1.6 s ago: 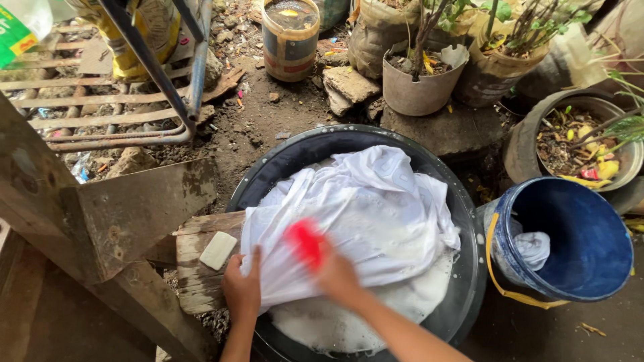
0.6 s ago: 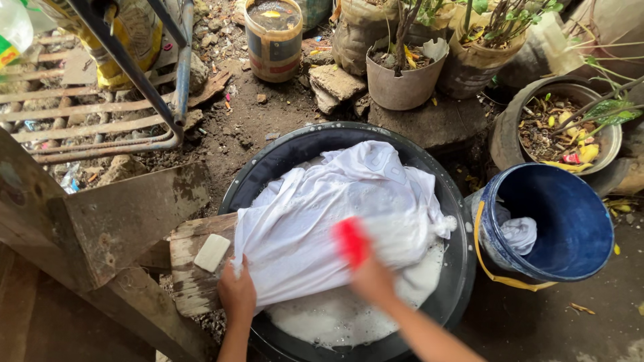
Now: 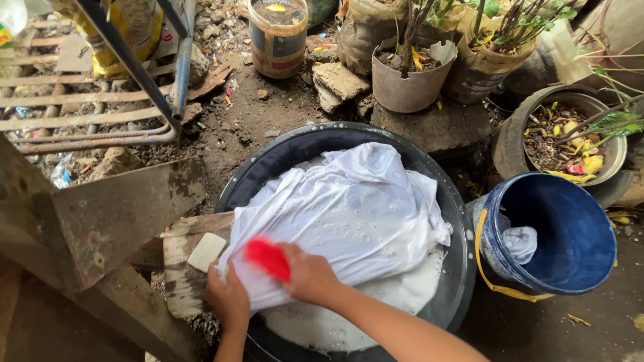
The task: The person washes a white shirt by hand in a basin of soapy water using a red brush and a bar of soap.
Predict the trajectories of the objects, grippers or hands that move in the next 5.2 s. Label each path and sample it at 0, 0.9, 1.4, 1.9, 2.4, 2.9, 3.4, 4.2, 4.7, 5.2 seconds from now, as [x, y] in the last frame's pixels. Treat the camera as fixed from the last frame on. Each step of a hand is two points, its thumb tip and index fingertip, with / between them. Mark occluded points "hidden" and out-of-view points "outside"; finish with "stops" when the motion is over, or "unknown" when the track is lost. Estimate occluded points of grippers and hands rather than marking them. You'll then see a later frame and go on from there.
white shirt: [337, 221] [333, 227] [321, 231] [341, 232] [343, 223] [332, 226] [333, 228] [336, 224] [335, 234] [333, 228]
red scrub brush: [268, 258] [460, 150] [395, 232] [336, 306] [254, 270] [387, 217] [381, 215] [268, 271] [383, 201] [422, 194]
left hand: [228, 263]/[221, 261] [219, 197]/[239, 191] [246, 270]/[232, 266] [230, 259]/[235, 262] [233, 261]/[234, 264] [225, 265]/[228, 267] [228, 264]/[232, 268] [221, 269]/[227, 266] [251, 229]/[275, 230] [248, 254]/[249, 258]
right hand: [290, 265]/[296, 233] [443, 161]/[455, 156] [408, 257]/[407, 227] [347, 323]/[348, 305] [252, 281]/[260, 261] [367, 229]/[387, 219] [366, 227]/[383, 218] [277, 280]/[296, 253] [396, 216]/[401, 195] [428, 212]/[439, 190]

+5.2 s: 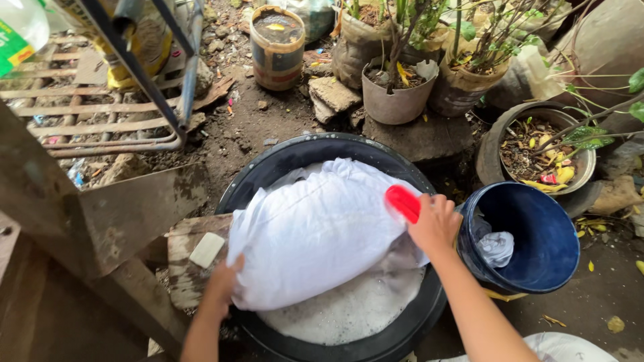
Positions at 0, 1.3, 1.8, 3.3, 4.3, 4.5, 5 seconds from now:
red scrub brush: [404, 204] [356, 193] [353, 193] [350, 213] [354, 294] [349, 314] [283, 267]
left hand: [243, 255]/[244, 259] [221, 263]/[224, 271] [217, 262]/[220, 268] [248, 275]/[252, 282] [246, 277]/[245, 279] [245, 269]/[240, 270] [251, 262]/[245, 267]
right hand: [409, 220]/[419, 200] [334, 207]/[352, 194] [337, 203]/[357, 197] [360, 225]/[368, 208] [363, 311]/[364, 290] [362, 323]/[364, 299] [283, 282]/[284, 265]

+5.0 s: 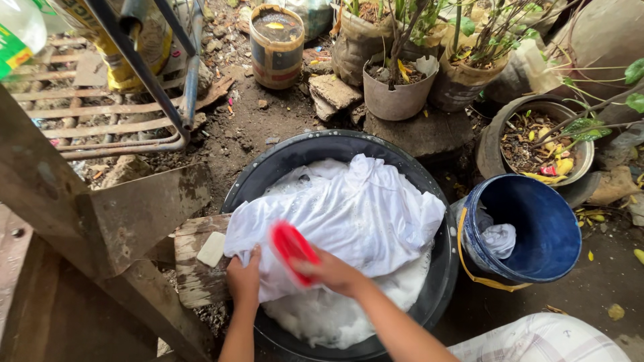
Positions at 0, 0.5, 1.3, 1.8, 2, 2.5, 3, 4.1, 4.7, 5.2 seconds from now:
white shirt: [337, 223] [327, 225] [333, 221] [335, 227] [334, 228] [321, 224] [329, 225] [321, 241] [339, 231] [358, 62]
red scrub brush: [293, 252] [368, 190] [290, 241] [303, 243] [372, 209] [346, 203] [363, 188] [343, 206] [444, 75] outside
left hand: [260, 249]/[254, 254] [241, 248]/[238, 252] [241, 248]/[238, 254] [241, 249]/[242, 259] [274, 249]/[265, 264] [240, 245]/[243, 254] [257, 261]/[243, 266] [237, 254]/[225, 262] [224, 193]/[238, 180] outside
right hand: [294, 266]/[293, 251] [354, 202]/[376, 188] [312, 250]/[302, 224] [317, 254]/[321, 230] [376, 226]/[384, 205] [333, 217]/[340, 208] [350, 203]/[361, 193] [345, 221]/[356, 205] [444, 86]/[435, 73] outside

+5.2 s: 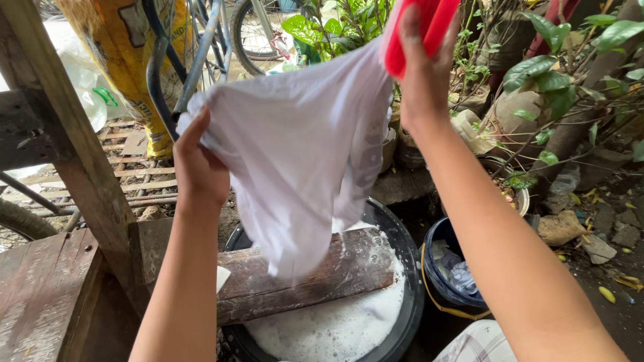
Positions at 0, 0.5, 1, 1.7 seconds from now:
white shirt: [297, 151] [292, 213] [299, 247] [283, 240]
red scrub brush: [421, 30] [384, 150] [339, 219] [352, 181]
left hand: [204, 111]/[220, 101] [190, 203]/[202, 223] [231, 227]/[237, 238] [189, 248]/[202, 247]
right hand: [413, 25]/[449, 2] [377, 153]/[391, 147] [336, 217]/[342, 217] [349, 185]/[360, 184]

